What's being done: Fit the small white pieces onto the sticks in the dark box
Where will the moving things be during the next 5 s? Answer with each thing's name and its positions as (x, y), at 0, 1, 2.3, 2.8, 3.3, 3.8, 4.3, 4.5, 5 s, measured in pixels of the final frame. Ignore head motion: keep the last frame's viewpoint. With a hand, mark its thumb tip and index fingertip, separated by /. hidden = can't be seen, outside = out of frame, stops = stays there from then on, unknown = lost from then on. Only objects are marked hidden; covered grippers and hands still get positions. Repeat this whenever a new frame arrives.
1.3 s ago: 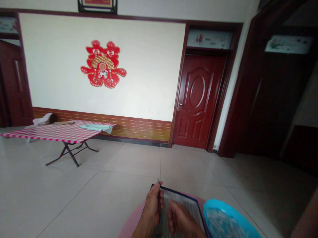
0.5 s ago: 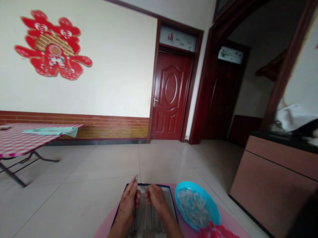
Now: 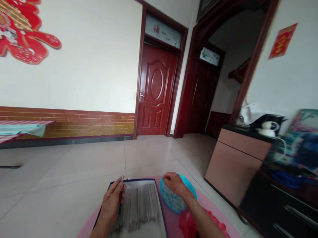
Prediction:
clear plastic tube: (122, 182) (126, 183) (128, 186) (128, 186) (130, 187) (132, 189) (131, 194) (131, 194) (132, 190)
small white cap: hidden (179, 181) (133, 184) (135, 185) (136, 181) (135, 183) (135, 184) stops
left hand: (124, 182)/(123, 178) (129, 182)/(129, 179) (133, 183)/(135, 182) (132, 186)/(134, 180) (133, 188)/(137, 183) (133, 192)/(138, 190) (135, 190)/(137, 196) (134, 190)/(137, 196) (134, 186)/(135, 196)
right hand: (166, 181)/(161, 182) (180, 181)/(178, 182) (136, 182)/(137, 177) (137, 183)/(137, 179) (140, 179)/(140, 176) (138, 180)/(137, 176) (137, 180)/(133, 180) (136, 179)/(131, 180) (133, 182)/(127, 186)

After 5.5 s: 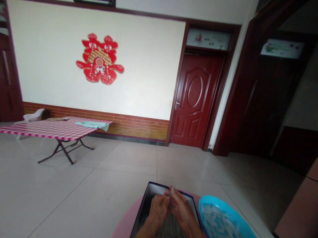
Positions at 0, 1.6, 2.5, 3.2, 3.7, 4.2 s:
clear plastic tube: hidden hidden hidden hidden (156, 189) (153, 183)
left hand: (171, 194)/(168, 209) outside outside (166, 214)/(166, 211) (161, 193)/(161, 192) (155, 186)/(156, 178)
right hand: (172, 190)/(169, 189) (182, 186)/(178, 185) (184, 186)/(180, 185) (184, 186)/(180, 185) (178, 187)/(177, 185) (160, 222)/(152, 215)

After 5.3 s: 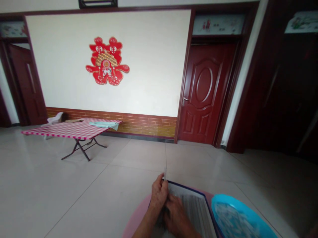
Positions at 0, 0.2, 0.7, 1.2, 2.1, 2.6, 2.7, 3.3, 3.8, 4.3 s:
clear plastic tube: (163, 177) (163, 174) (174, 184) (177, 188) (178, 191) (178, 187) (177, 187) (165, 178) (163, 178) (168, 183)
thin dark stick: (165, 212) (166, 209) (187, 188) (191, 188) (188, 190) (181, 186) hidden hidden hidden hidden
left hand: (166, 180)/(165, 173) (164, 179)/(163, 173) (173, 187)/(175, 182) (172, 194)/(176, 186) (176, 194)/(180, 189) (176, 191)/(181, 184) (175, 189)/(179, 182) (165, 180)/(167, 174) (164, 180)/(166, 174) (171, 183)/(171, 180)
right hand: (167, 215)/(157, 200) (168, 202)/(163, 200) (206, 186)/(206, 187) (207, 186)/(206, 186) (199, 184)/(203, 184) (183, 186)/(182, 186) (181, 187)/(179, 186) (173, 204)/(167, 203) (179, 201)/(174, 201) (181, 192)/(176, 191)

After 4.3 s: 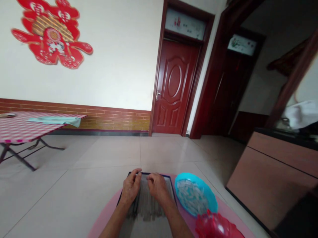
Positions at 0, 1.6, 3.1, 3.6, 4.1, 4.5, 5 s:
clear plastic tube: (138, 174) hidden (141, 176) (142, 176) stops
small white cap: hidden hidden (191, 190) (177, 185) (162, 180) (150, 175) (149, 176)
small black tip: hidden hidden hidden hidden (193, 201) (151, 170) (150, 171)
right hand: (150, 179)/(146, 179) (186, 187)/(182, 185) (197, 195)/(190, 194) unknown

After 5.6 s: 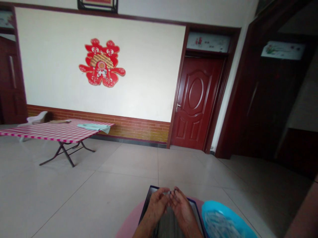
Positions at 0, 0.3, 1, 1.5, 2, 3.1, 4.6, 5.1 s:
left hand: (171, 193)/(171, 192) (172, 192)/(170, 194) (172, 195)/(172, 196) (168, 197)/(172, 198) (168, 198)/(171, 195) (168, 199)/(172, 195) (168, 200)/(173, 198) (169, 202)/(172, 199)
right hand: (176, 191)/(175, 189) (175, 191)/(174, 188) (173, 192)/(171, 189) (173, 193)/(170, 189) (172, 193)/(170, 194) (174, 192)/(172, 191) (173, 193)/(172, 200) (174, 195)/(173, 199)

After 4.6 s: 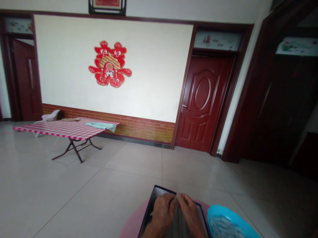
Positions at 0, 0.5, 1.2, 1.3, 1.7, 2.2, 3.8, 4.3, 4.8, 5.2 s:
clear plastic tube: (174, 199) (175, 199) (174, 200) (174, 201) (176, 200) (176, 200) (178, 202) (178, 204) (165, 193) (165, 185)
left hand: (173, 200)/(177, 199) (173, 202)/(177, 200) (174, 201)/(177, 200) (174, 201)/(177, 201) (174, 201)/(178, 200) (174, 200)/(178, 200) (179, 207)/(180, 197) (181, 204)/(186, 201) (166, 185)/(165, 183) (169, 188)/(167, 183)
right hand: (178, 194)/(176, 200) (179, 196)/(178, 200) (179, 195)/(178, 201) (180, 195)/(178, 202) (180, 193)/(177, 198) (179, 194)/(177, 200) (185, 192)/(183, 199) unknown

